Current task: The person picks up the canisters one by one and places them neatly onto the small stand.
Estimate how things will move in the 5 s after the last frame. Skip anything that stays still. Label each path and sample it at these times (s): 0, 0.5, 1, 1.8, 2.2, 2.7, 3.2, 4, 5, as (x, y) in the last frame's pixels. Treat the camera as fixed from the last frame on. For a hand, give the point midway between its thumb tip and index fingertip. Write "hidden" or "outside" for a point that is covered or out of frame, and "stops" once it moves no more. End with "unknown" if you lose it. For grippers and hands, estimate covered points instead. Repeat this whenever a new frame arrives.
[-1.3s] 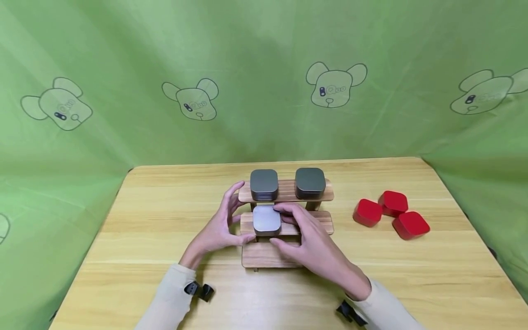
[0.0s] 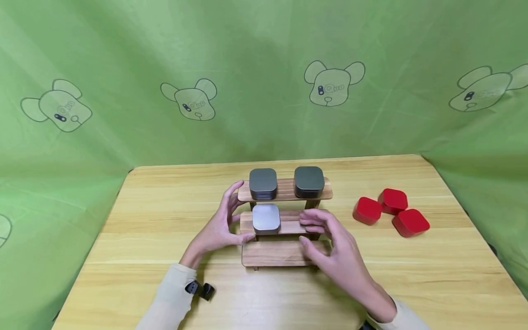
right hand: (314, 225) (335, 226) (351, 223) (366, 212) (368, 209) (367, 209) (373, 209) (374, 213) (375, 217)

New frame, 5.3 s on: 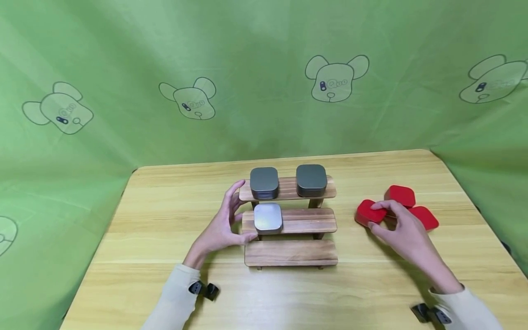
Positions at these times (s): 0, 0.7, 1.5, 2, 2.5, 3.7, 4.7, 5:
red square canister: (370, 214) (370, 217) (372, 217) (367, 218) (364, 217) (345, 219) (327, 216) (325, 216)
right hand: (383, 216) (385, 219) (384, 221) (380, 223) (378, 224) (362, 227) (344, 224) (342, 222)

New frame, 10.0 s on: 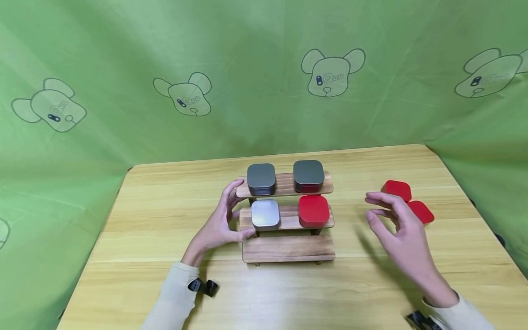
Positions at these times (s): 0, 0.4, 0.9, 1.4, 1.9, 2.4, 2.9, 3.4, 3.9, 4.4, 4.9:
right hand: (378, 205) (391, 202) (403, 204) (414, 203) (417, 206) (419, 207) (419, 209) (423, 214) stops

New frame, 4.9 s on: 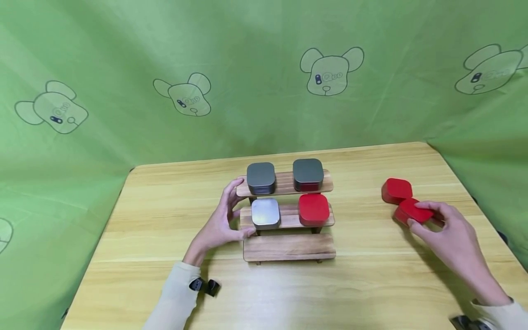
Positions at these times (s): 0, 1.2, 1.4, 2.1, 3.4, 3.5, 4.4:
red square canister: (412, 213) (400, 219) (395, 219) (384, 224) (359, 249) (357, 250) (328, 254)
right hand: (422, 213) (413, 221) (408, 223) (398, 229) (375, 256) (372, 257) (343, 260)

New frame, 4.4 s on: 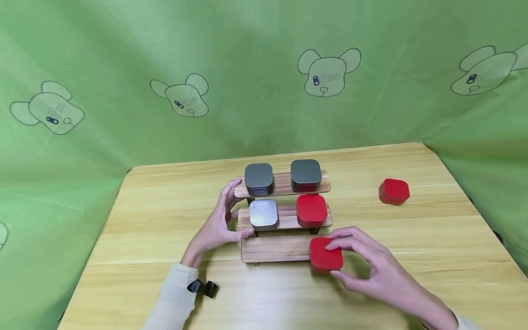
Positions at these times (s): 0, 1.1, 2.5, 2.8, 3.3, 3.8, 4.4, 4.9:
red square canister: (326, 255) (299, 253) (281, 251) (278, 251) (275, 248) (272, 246) stops
right hand: (341, 260) (314, 258) (296, 258) (294, 257) (290, 253) (287, 251) (283, 250) (291, 247)

